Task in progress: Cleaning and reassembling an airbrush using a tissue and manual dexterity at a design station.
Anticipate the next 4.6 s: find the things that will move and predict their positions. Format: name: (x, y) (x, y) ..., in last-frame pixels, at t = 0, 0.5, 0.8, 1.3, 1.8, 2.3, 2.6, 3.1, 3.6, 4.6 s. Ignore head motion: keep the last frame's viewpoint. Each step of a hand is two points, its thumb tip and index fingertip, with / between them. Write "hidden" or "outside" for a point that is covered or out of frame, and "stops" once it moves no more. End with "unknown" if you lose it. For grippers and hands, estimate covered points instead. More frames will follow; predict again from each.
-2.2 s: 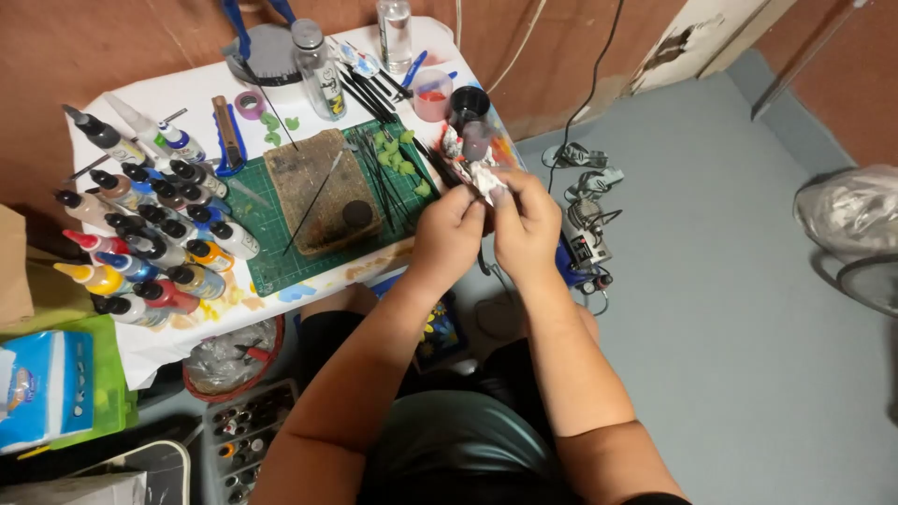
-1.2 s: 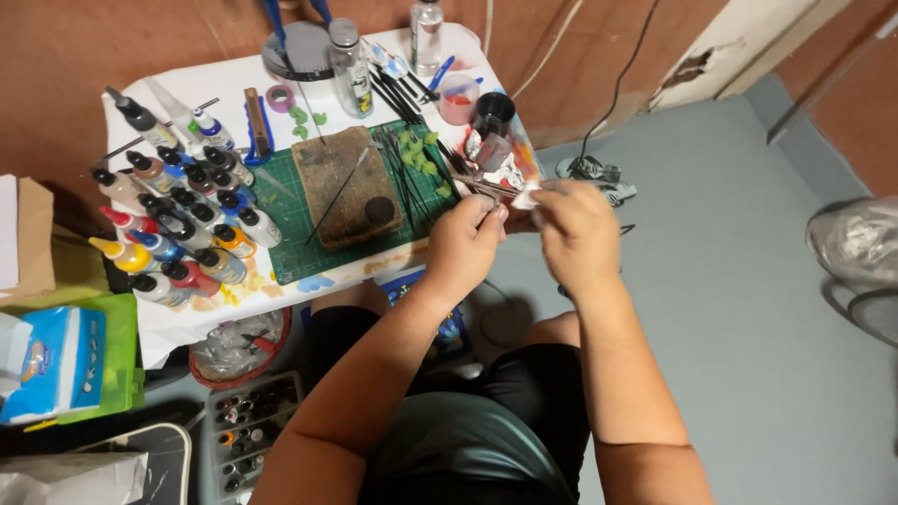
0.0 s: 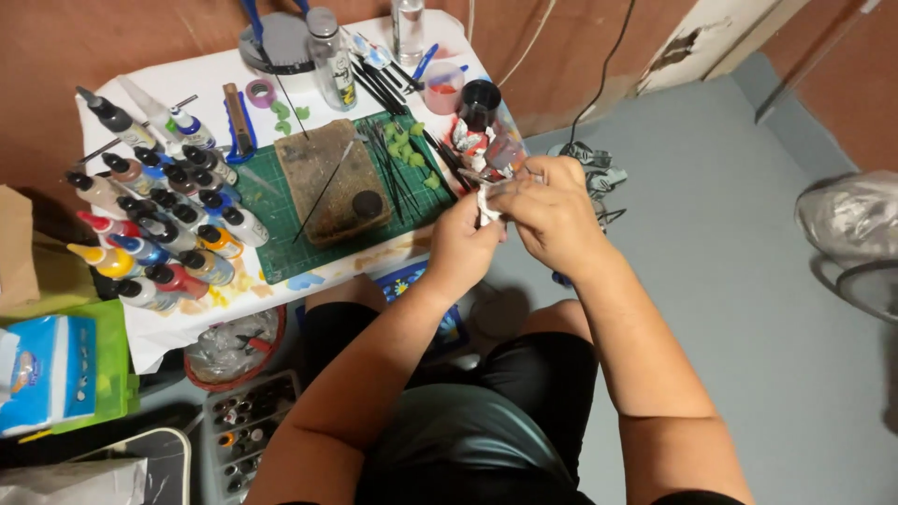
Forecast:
metal airbrush with clear paint cup: (491, 178) (488, 177) (488, 182) (489, 175) (494, 180) (491, 182) (495, 194) (480, 188) (468, 188) (467, 205)
white tissue: (488, 205) (499, 202) (533, 193) (529, 208) (508, 208) (542, 199) (520, 204) (540, 206) (518, 214) (506, 245)
left hand: (506, 221)/(504, 228) (501, 210)/(506, 212) (507, 208)/(508, 206) (498, 203)/(507, 201) (497, 211)/(498, 191) (493, 211)/(500, 200) (492, 214)/(500, 217) (479, 205)/(491, 211) (505, 247)/(501, 207) (503, 241)/(496, 233)
right hand: (503, 198)/(492, 207) (519, 197)/(501, 207) (548, 200)/(543, 189) (537, 210)/(545, 206) (508, 215)/(516, 214) (543, 204)/(558, 204) (523, 210)/(536, 205) (531, 215)/(546, 190) (525, 220)/(519, 220) (510, 245)/(497, 239)

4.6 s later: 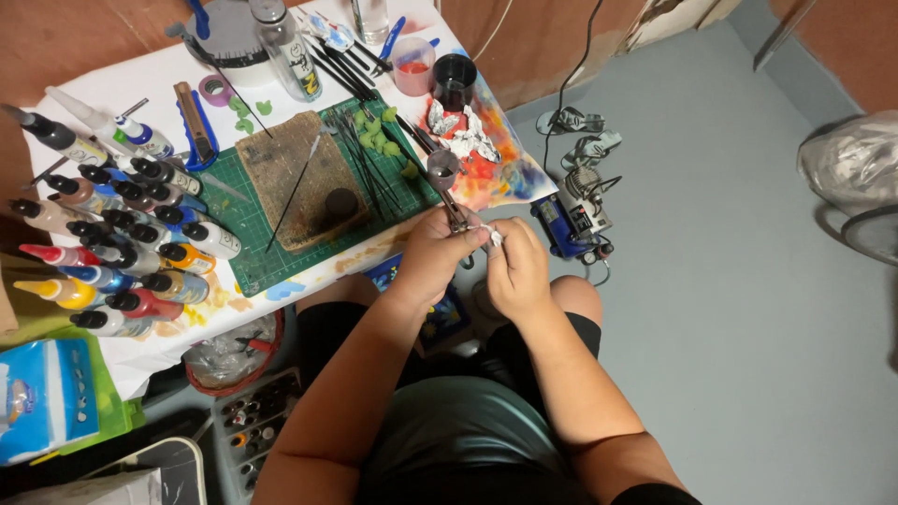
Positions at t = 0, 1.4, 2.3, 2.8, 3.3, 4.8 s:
metal airbrush with clear paint cup: (448, 195) (449, 206) (462, 213) (462, 215) (465, 214) (470, 223)
white tissue: (492, 234) (510, 252) (506, 251) (500, 237) (505, 229) (531, 239)
left hand: (489, 231)/(482, 222) (497, 230)/(496, 213) (470, 221)/(494, 213) (471, 222)/(490, 237) (474, 222)/(488, 241) (481, 231)/(491, 255)
right hand: (496, 235)/(482, 229) (497, 243)/(499, 242) (493, 240)/(496, 242) (494, 237)/(493, 225) (508, 229)/(510, 222) (515, 231)/(512, 239)

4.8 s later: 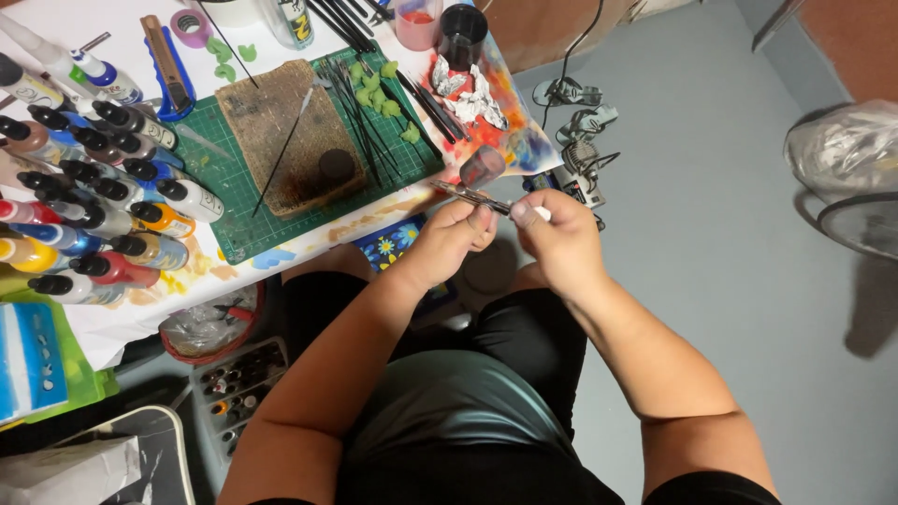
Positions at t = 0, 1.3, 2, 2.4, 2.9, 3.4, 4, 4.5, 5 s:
metal airbrush with clear paint cup: (474, 194) (459, 184) (453, 179) (459, 186) (473, 185) (484, 195) (481, 212) stops
white tissue: (537, 213) (498, 203) (506, 201) (496, 208) (512, 218) (520, 234) (507, 252) (493, 256) (509, 250)
left hand: (486, 203)/(494, 229) (473, 192)/(479, 220) (461, 186)/(469, 216) (470, 193)/(477, 222) (474, 198)/(494, 184) (487, 202)/(501, 209) (489, 210)/(496, 227) stops
right hand: (521, 204)/(518, 212) (502, 201)/(503, 204) (493, 202)/(494, 194) (500, 204)/(503, 212) (503, 210)/(503, 205) (511, 225)/(510, 226) (497, 247)/(504, 242) (501, 254)/(495, 261) (500, 249)/(505, 236)

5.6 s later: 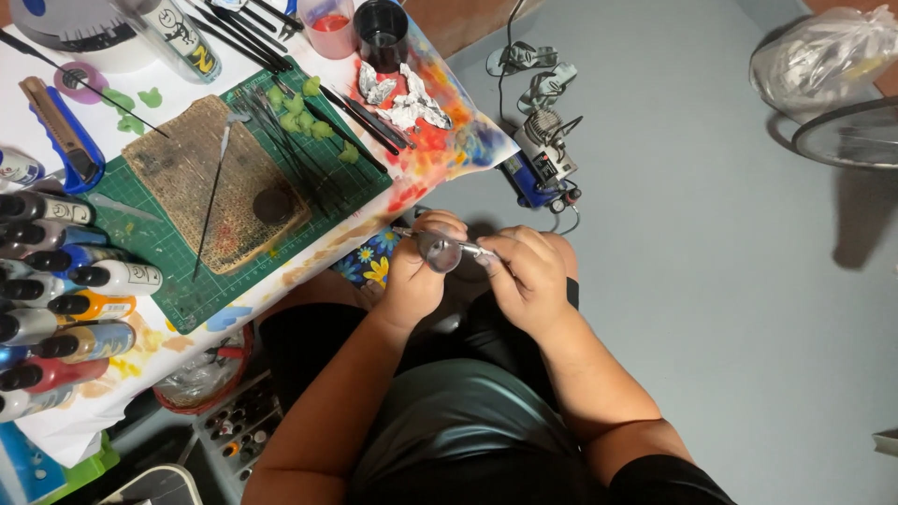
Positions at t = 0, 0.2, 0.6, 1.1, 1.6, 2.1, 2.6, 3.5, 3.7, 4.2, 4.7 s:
metal airbrush with clear paint cup: (438, 244) (442, 247) (443, 248) (442, 247) (441, 229) (417, 215) (378, 210) (399, 210) (403, 210) (406, 218) (382, 216)
white tissue: (484, 252) (486, 249) (485, 250) (485, 250) (487, 250) (492, 239) (483, 219) (453, 229) (454, 229) (459, 236) (462, 223)
left hand: (453, 238)/(463, 242) (457, 240)/(463, 239) (453, 242)/(464, 236) (451, 244)/(461, 240) (457, 236)/(467, 237) (451, 233)/(448, 236) (422, 229)/(416, 225) (452, 229)/(440, 226) (454, 231)/(440, 229) (454, 238)/(448, 236) (433, 229)/(427, 229)
right hand: (483, 251)/(479, 242) (486, 248)/(481, 240) (488, 248)/(481, 238) (483, 248)/(477, 235) (478, 244)/(477, 238) (494, 239)/(489, 237) (488, 224)/(483, 212) (448, 245)/(452, 225) (460, 232)/(462, 229) (462, 237)/(465, 241) (491, 212)/(493, 212)

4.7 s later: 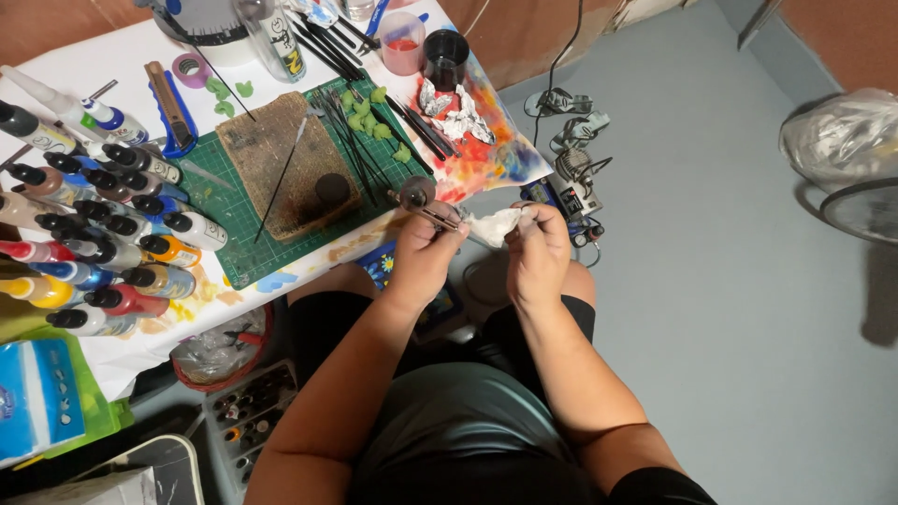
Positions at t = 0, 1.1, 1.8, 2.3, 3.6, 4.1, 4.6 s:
metal airbrush with clear paint cup: (425, 209) (433, 204) (454, 216) (452, 213) (449, 221) (447, 216) (448, 225)
white tissue: (495, 224) (506, 232) (504, 233) (494, 223) (490, 252) (490, 237) (499, 242)
left hand: (468, 227)/(463, 226) (468, 222)/(467, 221) (494, 244)/(489, 227) (482, 223)/(482, 236) (486, 229)/(484, 247) (480, 222)/(477, 247) (489, 233)/(494, 215)
right hand: (524, 217)/(525, 217) (537, 219)/(532, 219) (508, 228)/(509, 230) (499, 240)/(494, 228) (503, 247)/(483, 235) (493, 241)/(492, 229) (491, 235)/(491, 231)

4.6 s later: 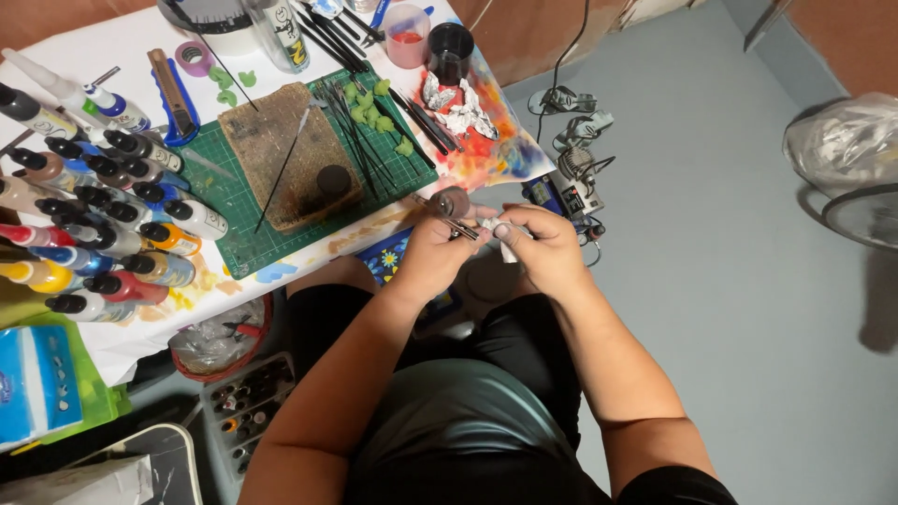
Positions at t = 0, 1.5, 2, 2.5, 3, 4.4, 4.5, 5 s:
metal airbrush with clear paint cup: (450, 217) (465, 238) (483, 231) (491, 236) (497, 236) (505, 221) (506, 222) (509, 229)
white tissue: (501, 236) hidden (524, 242) (530, 240) (529, 245) (534, 231) stops
left hand: (491, 227)/(497, 208) (503, 242)/(503, 237) (499, 245)/(486, 254) (505, 249)/(494, 262) (502, 245)/(511, 262) (507, 229)/(516, 227) (509, 231)/(518, 227) (505, 236)/(510, 234)
right hand: (493, 230)/(493, 225) (492, 233)/(497, 235) (505, 235)/(514, 238) (520, 246)/(520, 243) (505, 245)/(503, 240) (508, 229)/(517, 228) (514, 231)/(517, 231) (514, 234)/(518, 235)

